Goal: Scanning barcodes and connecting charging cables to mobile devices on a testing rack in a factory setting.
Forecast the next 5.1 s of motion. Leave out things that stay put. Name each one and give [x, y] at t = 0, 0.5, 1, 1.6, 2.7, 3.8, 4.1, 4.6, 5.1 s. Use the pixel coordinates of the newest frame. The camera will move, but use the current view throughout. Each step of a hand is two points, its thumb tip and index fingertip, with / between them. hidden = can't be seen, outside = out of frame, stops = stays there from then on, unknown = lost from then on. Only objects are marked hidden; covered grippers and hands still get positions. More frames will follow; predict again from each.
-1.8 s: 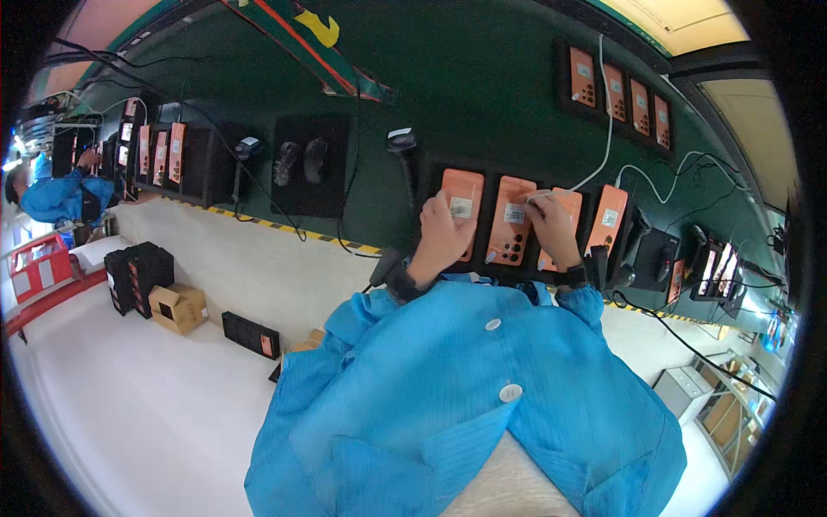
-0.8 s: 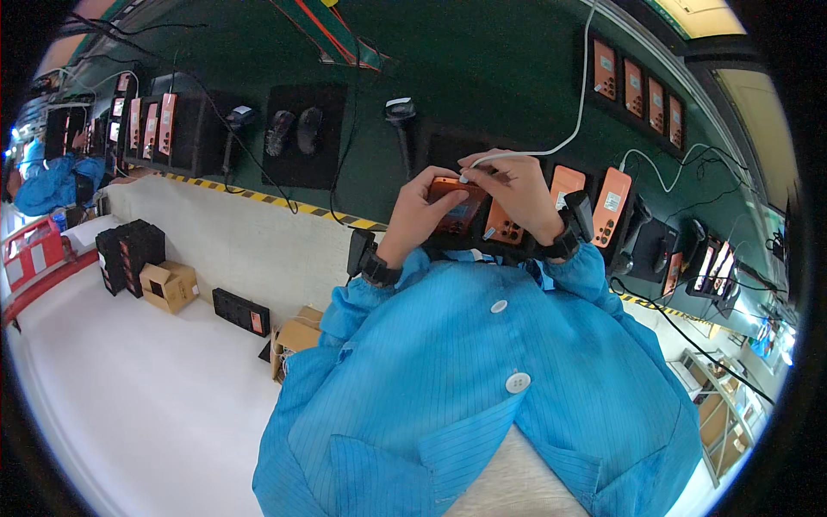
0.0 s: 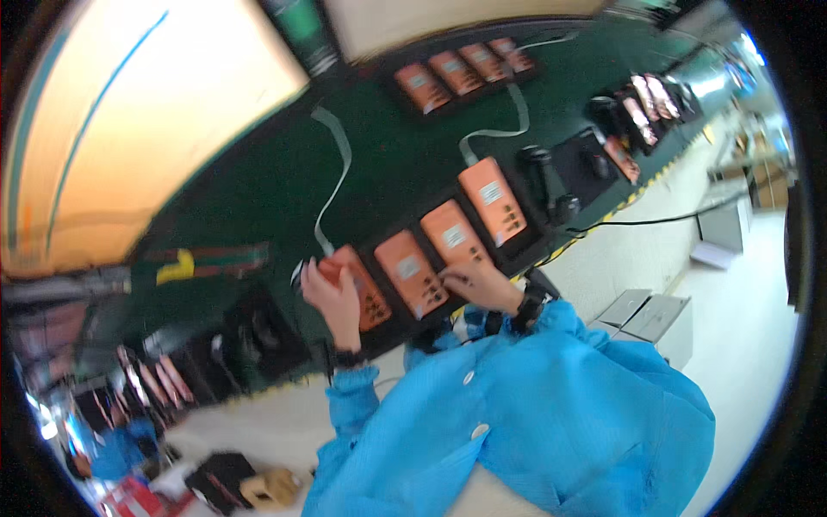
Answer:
white charging cable: hidden [628, 46] [628, 46] [628, 46] [620, 42] [573, 56] [614, 68] [629, 43] [616, 64]
left hand: [339, 270]/[315, 262] [572, 275]/[568, 270] [644, 249]/[639, 247] [664, 177]/[659, 176] [644, 149]/[647, 161] [626, 128]/[614, 127] [622, 131]/[611, 126] [618, 133]/[606, 126] [629, 136]/[618, 136]
right hand: [448, 285]/[446, 277] [577, 270]/[567, 262] [636, 252]/[630, 248] [664, 154]/[659, 148] [626, 83]/[625, 87] [661, 95]/[661, 93] [646, 122]/[641, 117] [638, 107]/[631, 96] [586, 64]/[579, 61]

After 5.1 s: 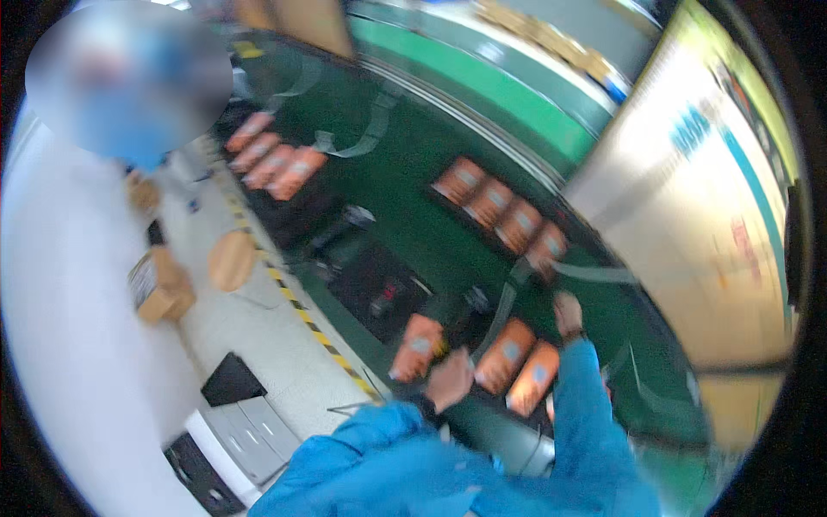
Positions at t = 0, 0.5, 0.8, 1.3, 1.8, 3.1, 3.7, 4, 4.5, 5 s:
black tray of orange phones: [501, 216] [506, 224] [538, 297] [537, 412] [536, 400] [529, 401] [556, 386] stops
orange smartphone: [547, 248] [548, 262] [580, 329] [581, 467] [585, 442] [591, 418] stops
orange smartphone: [457, 181] [465, 184] [493, 252] [495, 359] [496, 368] [514, 355] stops
white charging cable: [523, 271] [537, 289] [524, 240] stops
white charging cable: [640, 381] [640, 381] [640, 381] [640, 381] [640, 381] [602, 413] [644, 450] [637, 447] [638, 512] [659, 460]
black barcode scanner: [581, 448] [581, 448] [581, 448] [581, 448] [581, 448] [581, 448] [581, 448] [567, 445] [594, 459] [595, 433]
left hand: [469, 367]/[462, 352] [472, 353]/[469, 335] [442, 312]/[451, 303] [447, 320]/[455, 321] [442, 363]/[430, 346] [489, 423]/[492, 423] [513, 430]/[492, 442] [599, 409]/[611, 385] [591, 409]/[610, 375] [589, 399]/[604, 373]
right hand: [556, 303]/[554, 294] [544, 284]/[548, 280] [551, 380]/[563, 375] [554, 496]/[572, 472] [596, 408]/[604, 398] [571, 369]/[574, 372] [602, 446]/[601, 447] [547, 450]/[556, 453] [578, 477]/[588, 464] [582, 443]/[586, 444]

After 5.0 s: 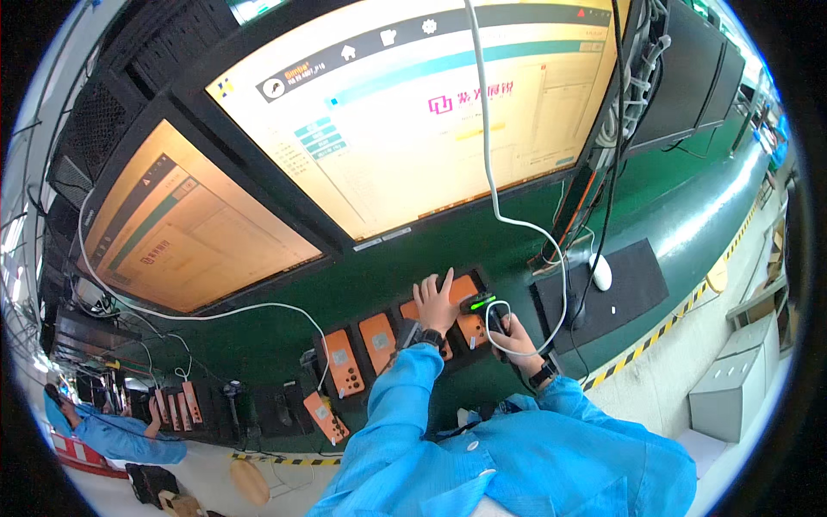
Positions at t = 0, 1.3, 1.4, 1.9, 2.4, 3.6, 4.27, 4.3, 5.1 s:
orange smartphone: [469, 314] [477, 309] [481, 308] [484, 319] [479, 304] [471, 295] stops
white charging cable: [252, 306] [252, 306] [252, 306] [252, 306] [252, 306] [331, 334] [279, 326] [279, 324] [270, 317]
white charging cable: [558, 252] [518, 274] [522, 264] [499, 281] [497, 257] [485, 220] stops
black barcode scanner: [488, 314] [526, 318] stops
left hand: [468, 296]/[449, 271] [474, 283]/[460, 278] [481, 292]/[473, 285] [487, 312]/[483, 302] [421, 353]/[417, 347] [326, 382]/[328, 386] [345, 373]/[349, 384] [344, 374]/[348, 384] [328, 362]/[322, 364]
right hand: [486, 334]/[498, 327] [523, 311]/[518, 306] [518, 298]/[513, 294] [485, 299]/[477, 296] [476, 281]/[471, 267] [359, 343]/[359, 322] [364, 343]/[359, 325] [365, 343]/[359, 325] [406, 356]/[402, 347]

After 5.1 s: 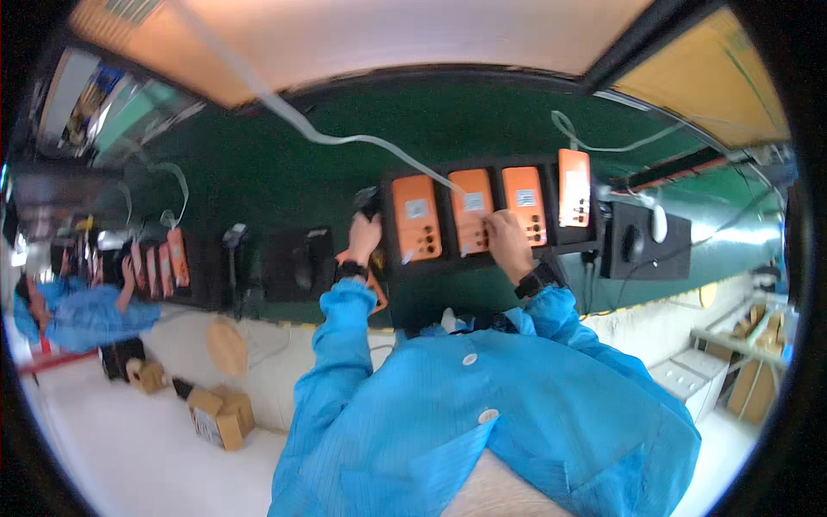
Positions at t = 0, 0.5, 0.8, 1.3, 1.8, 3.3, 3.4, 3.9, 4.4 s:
orange smartphone: [416, 217] [420, 191] [418, 213] [435, 234] [437, 244] [439, 242] [434, 230] [428, 194] [430, 193]
white charging cable: [349, 140] [301, 131] [321, 109] [340, 125] [415, 103] stops
left hand: [378, 213]/[364, 214] [394, 190]/[386, 181] [403, 183]/[395, 173] [412, 197]/[406, 194] [415, 219]/[411, 216] [411, 224]/[405, 205] [410, 210]/[403, 193] [410, 166]/[388, 158] [401, 174]/[378, 161]
right hand: [488, 229]/[486, 218] [397, 203]/[402, 201] [404, 197]/[403, 203] [446, 206]/[446, 205] [417, 219]/[418, 205] [421, 238]/[428, 209] [445, 250]/[456, 220] [505, 322]/[506, 316] [519, 338]/[519, 332]

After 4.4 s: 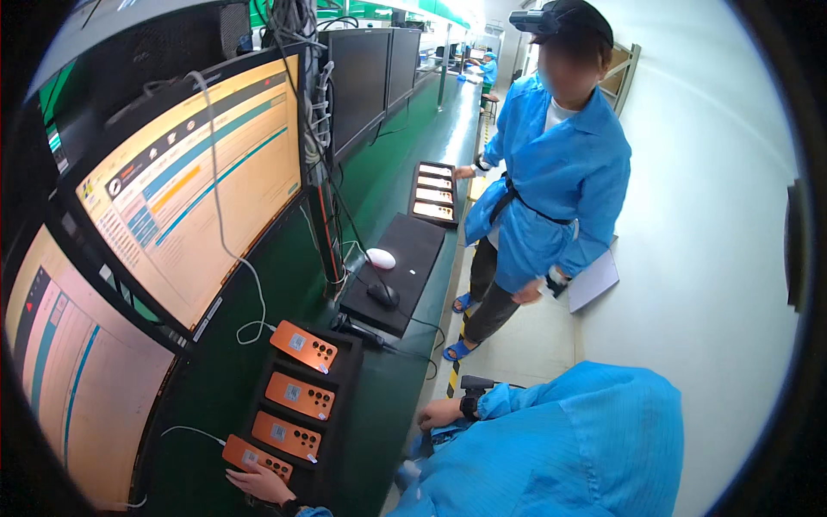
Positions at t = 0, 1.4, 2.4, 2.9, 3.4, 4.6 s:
left hand: [243, 464]/[227, 472] [270, 496]/[263, 503] [396, 494]/[382, 494] outside outside unknown
right hand: [423, 430]/[421, 426] [517, 369]/[510, 367] [742, 319]/[781, 241] unknown

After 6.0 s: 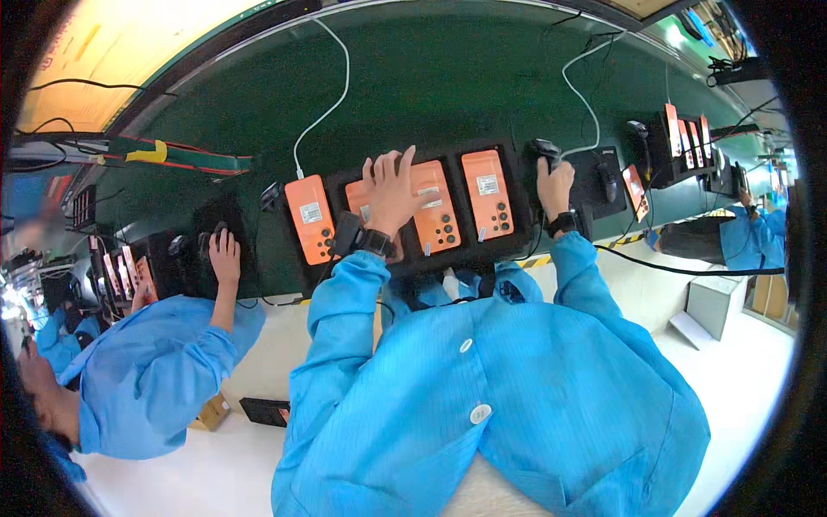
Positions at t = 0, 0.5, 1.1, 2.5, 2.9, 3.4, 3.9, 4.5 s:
white charging cable: [341, 98] [341, 98] [341, 98] [341, 98] [341, 98] [341, 98] [334, 99] [337, 82]
black barcode scanner: [548, 156] [543, 163] [473, 204] [528, 162] stops
white charging cable: [584, 103] [585, 114] [541, 131] [551, 89] [543, 80] [505, 126] [487, 108] [487, 108]
orange smartphone: [433, 207] [433, 207] [433, 207] [438, 230] [435, 236] [429, 209] [415, 179] [415, 179]
black barcode scanner: [271, 199] [271, 199] [271, 199] [271, 199] [271, 199] [271, 199] [271, 199] [252, 227]
left hand: [438, 194]/[411, 149] [436, 193]/[409, 149] [437, 192]/[412, 149] [431, 204]/[422, 197] [435, 214]/[425, 205] [362, 216]/[356, 208] [290, 239]/[281, 241] [278, 228]/[272, 229]
right hand: [535, 163]/[547, 160] [535, 172]/[553, 166] [476, 227]/[493, 209] [435, 198]/[432, 189] [431, 202]/[433, 198] [433, 183]/[435, 170] [299, 182]/[313, 183] [350, 189]/[356, 173]

